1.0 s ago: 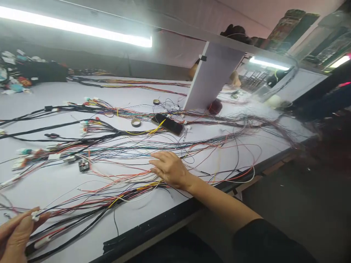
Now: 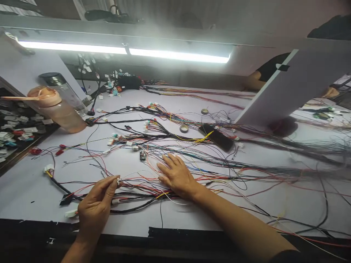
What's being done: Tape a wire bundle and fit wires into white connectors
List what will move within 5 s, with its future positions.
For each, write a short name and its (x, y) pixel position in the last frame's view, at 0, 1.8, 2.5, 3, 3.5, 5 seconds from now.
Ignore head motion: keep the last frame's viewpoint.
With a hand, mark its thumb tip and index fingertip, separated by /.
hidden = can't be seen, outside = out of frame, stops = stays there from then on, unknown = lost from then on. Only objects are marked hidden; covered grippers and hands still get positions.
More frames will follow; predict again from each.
multicolored wire harness: (163, 193) hidden hidden (173, 188) (175, 193) (159, 200)

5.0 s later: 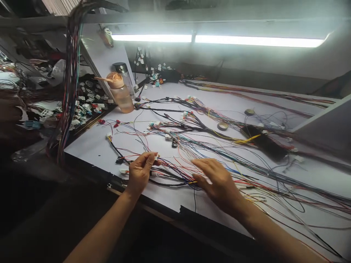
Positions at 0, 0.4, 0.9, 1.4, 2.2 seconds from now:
small white connector: (157, 157) (163, 166) (171, 171) hidden hidden
multicolored wire harness: (195, 182) (203, 186) (205, 184) stops
left hand: (154, 156)/(156, 155) (160, 164)/(163, 163) (154, 163)/(159, 155) (157, 143)/(161, 138) (158, 150)/(159, 146)
right hand: (196, 174)/(192, 162) (168, 170)/(172, 174) (169, 175)/(173, 181) (166, 178)/(171, 182) (162, 180)/(169, 183)

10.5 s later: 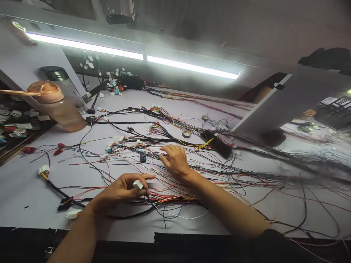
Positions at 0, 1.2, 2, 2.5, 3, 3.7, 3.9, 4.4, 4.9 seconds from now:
square white connector: (138, 185) (138, 190) (139, 187) (135, 177) (130, 164) (131, 161) stops
left hand: (145, 191)/(145, 192) (143, 198)/(146, 198) (144, 196)/(145, 194) (145, 181)/(145, 180) (137, 166)/(137, 161) (135, 163)/(135, 159) (133, 159)/(135, 159) (132, 159)/(134, 156) (131, 159)/(134, 156)
right hand: (160, 156)/(160, 151) (154, 160)/(153, 156) (154, 165)/(153, 164) (154, 166)/(153, 164) (150, 145)/(149, 144) (147, 144)/(148, 145) (147, 144)/(148, 145) (147, 143)/(148, 145) (146, 148)/(143, 146)

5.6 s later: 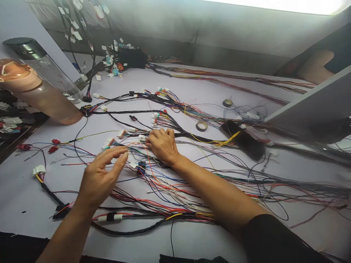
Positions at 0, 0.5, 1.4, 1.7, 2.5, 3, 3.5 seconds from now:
left hand: (129, 156)/(129, 151) (136, 135)/(137, 134) (132, 136)/(135, 150) (132, 136)/(134, 150) (134, 138)/(136, 141) (133, 138)/(135, 138) (132, 137)/(135, 148)

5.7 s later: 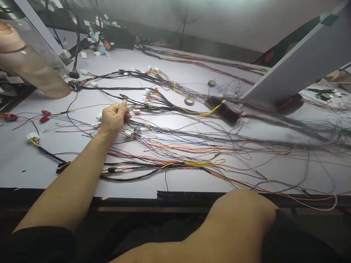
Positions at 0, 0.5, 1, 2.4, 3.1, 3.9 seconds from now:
thin black wire: hidden hidden hidden (150, 171) (137, 193) (143, 200)
left hand: (127, 103)/(129, 114) (130, 105)/(130, 107) (131, 108)/(128, 110) (109, 179)/(110, 165) (83, 194)/(77, 188) (80, 209)/(84, 194)

